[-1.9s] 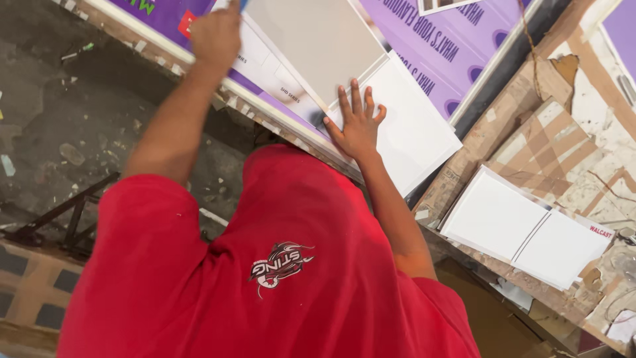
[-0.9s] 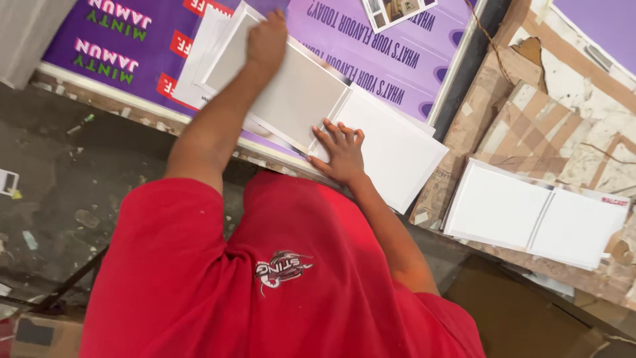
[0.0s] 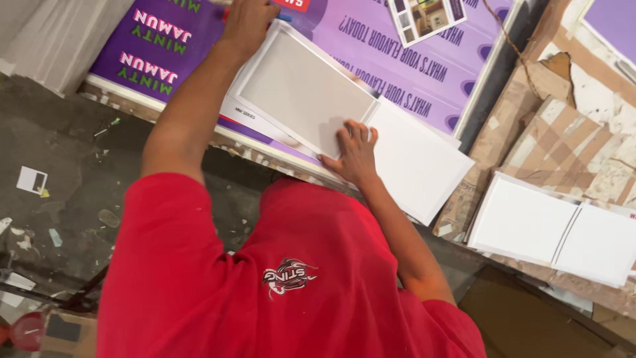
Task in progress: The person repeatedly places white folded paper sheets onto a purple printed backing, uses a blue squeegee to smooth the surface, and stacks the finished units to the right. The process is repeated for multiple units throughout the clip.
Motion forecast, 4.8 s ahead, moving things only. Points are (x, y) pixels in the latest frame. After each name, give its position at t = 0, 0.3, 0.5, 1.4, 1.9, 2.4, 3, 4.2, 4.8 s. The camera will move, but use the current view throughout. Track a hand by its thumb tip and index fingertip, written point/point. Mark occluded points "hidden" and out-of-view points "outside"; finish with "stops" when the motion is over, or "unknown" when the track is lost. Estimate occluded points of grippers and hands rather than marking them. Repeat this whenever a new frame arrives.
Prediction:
blue-tipped squeegee tool with pale handle: (268, 15) (269, 29) (245, 42) (261, 18) outside (263, 19) (242, 54) (513, 224) (469, 201)
Walcast folder cover with grey and white inner panels: (360, 127) (360, 131) (358, 132) (359, 133) (361, 131) (369, 127) (376, 132) outside (562, 229)
left hand: (269, 22)/(273, 18) (272, 36)/(276, 34) (260, 57)/(265, 58) (275, 26)/(284, 29) outside (281, 45)/(256, 23) (270, 65)/(263, 43) (527, 224)/(524, 224) (471, 198)/(478, 201)
right hand: (318, 160)/(336, 134) (312, 157)/(325, 120) (309, 156)/(325, 119) (310, 158)/(325, 121) (311, 155)/(330, 117) (314, 151)/(331, 111) (325, 159)/(341, 115) outside (531, 243)/(543, 251)

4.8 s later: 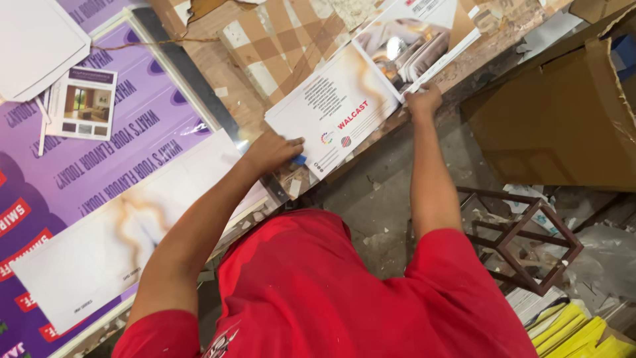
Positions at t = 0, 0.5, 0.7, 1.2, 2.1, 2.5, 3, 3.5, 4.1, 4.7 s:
blue-tipped squeegee tool with pale handle: (290, 156) (235, 173) (207, 189) (209, 187) (210, 186) (210, 184) (211, 187) (210, 185) (208, 172) (85, 287)
Walcast folder cover with grey and white inner panels: (378, 72) (386, 62) (394, 77) stops
folder cover with two white inner panels: hidden hidden hidden hidden hidden hidden outside outside outside (195, 180)
left hand: (288, 153)/(296, 146) (242, 167)/(246, 154) (219, 179)/(212, 168) (220, 180)/(212, 173) (220, 177)/(213, 173) (220, 178)/(212, 173) (222, 178)/(213, 173) (223, 178)/(213, 175) (214, 165)/(217, 166) (116, 275)/(108, 263)
right hand: (406, 89)/(422, 81) (389, 100)/(408, 86) (315, 132)/(325, 115) (230, 176)/(231, 164) (221, 152)/(220, 145) (224, 149)/(223, 141) (320, 78)/(326, 76) (365, 76)/(417, 67) (316, 85)/(325, 62) (249, 146)/(246, 149)

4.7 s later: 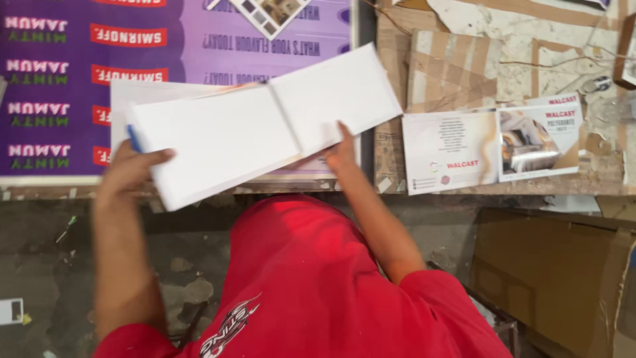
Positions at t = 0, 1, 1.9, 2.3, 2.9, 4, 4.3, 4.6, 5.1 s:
blue-tipped squeegee tool with pale handle: (133, 142) (228, 134) (128, 153) (127, 128) (219, 87) (127, 86) (246, 87) (302, 86) (359, 108)
folder cover with two white inner panels: (284, 117) (241, 121) (239, 127) (234, 126) (228, 127) (231, 131) (233, 125) (245, 123) (248, 120)
left hand: (171, 151)/(163, 135) (226, 145)/(221, 134) (134, 166)/(117, 155) (134, 136)/(124, 131) (219, 96)/(210, 80) (136, 91)/(123, 87) (249, 101)/(244, 79) (303, 98)/(296, 78) (357, 124)/(357, 102)
right hand: (339, 121)/(330, 122) (279, 164)/(290, 137) (264, 175)/(270, 141) (257, 173)/(265, 134) (232, 154)/(238, 95) (276, 153)/(300, 104) (309, 165)/(354, 134) (319, 167)/(361, 132) (333, 177)/(356, 134)

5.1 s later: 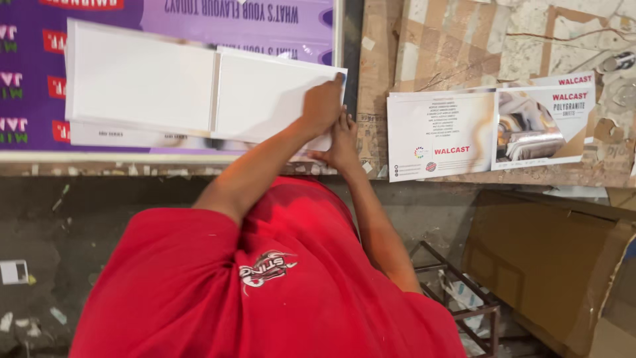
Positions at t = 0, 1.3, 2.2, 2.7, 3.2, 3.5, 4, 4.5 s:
blue-tipped squeegee tool with pale handle: (339, 81) (244, 137) (267, 134) (253, 159) (275, 116) (281, 82) (284, 127) (266, 157)
folder cover with two white inner panels: (215, 92) (173, 115) (164, 119) (166, 110) (173, 111) (177, 109) (179, 115) (172, 116)
left hand: (336, 98)/(336, 73) (242, 144)/(244, 132) (283, 145)/(290, 139) (270, 171)/(280, 162) (290, 118)/(300, 114) (298, 85)/(305, 76) (298, 138)/(308, 134) (281, 176)/(287, 171)
right hand: (309, 155)/(334, 110) (265, 129)/(262, 108) (287, 173)/(288, 174) (284, 173)/(292, 168) (288, 173)/(295, 166) (290, 171)/(296, 167) (298, 167)/(306, 165) (292, 182)/(292, 147)

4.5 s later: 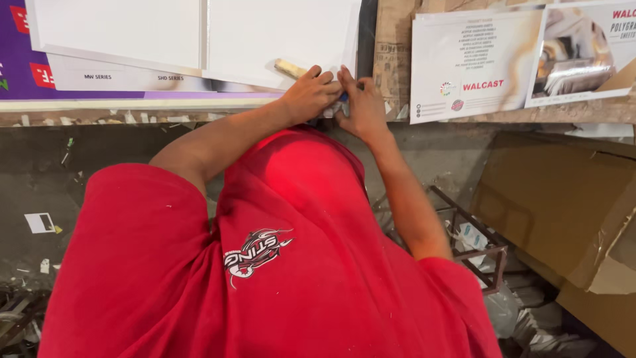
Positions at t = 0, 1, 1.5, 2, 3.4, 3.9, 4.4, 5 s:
blue-tipped squeegee tool with pale handle: (312, 82) (233, 88) (124, 68) hidden outside outside outside (2, 76)
left hand: (330, 104)/(335, 99) (235, 95)/(227, 81) (127, 76)/(121, 68) (15, 60)/(21, 59) (28, 8)/(27, 7) unknown
right hand: (341, 112)/(344, 67) (332, 94)/(335, 67) (325, 96)/(335, 69) (324, 95)/(335, 69) (194, 76)/outside (196, 79)/outside (196, 79)/outside (192, 75)/outside

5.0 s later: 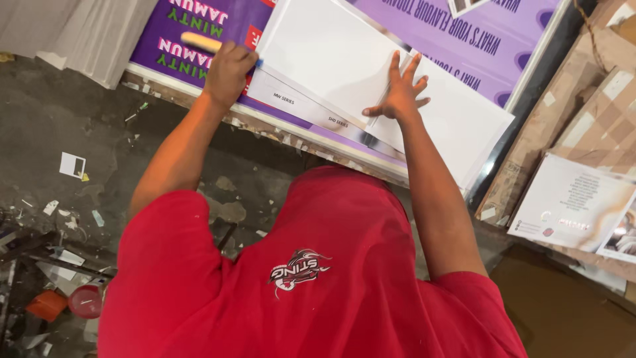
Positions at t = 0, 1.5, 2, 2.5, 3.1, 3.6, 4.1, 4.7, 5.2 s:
blue-tipped squeegee tool with pale handle: (223, 50) hidden hidden (504, 219) (496, 213) (489, 188) (439, 146) (433, 136) (431, 139)
folder cover with two white inner panels: (390, 89) (586, 169) outside outside outside (627, 219) outside stops
left hand: (242, 63)/(255, 54) (412, 121)/(402, 92) (475, 167)/(466, 149) (533, 220)/(525, 217) (515, 216)/(511, 212) (494, 196)/(483, 192) (452, 155)/(430, 156) (444, 146)/(425, 149) (443, 145)/(427, 148)
right hand: (363, 115)/(399, 51) (494, 168)/(470, 183) (629, 191)/(617, 171) (624, 238)/(627, 248) (605, 239)/(613, 256) (582, 235)/(598, 249) (554, 231)/(575, 245) (525, 222)/(552, 227) (467, 189)/(483, 176)

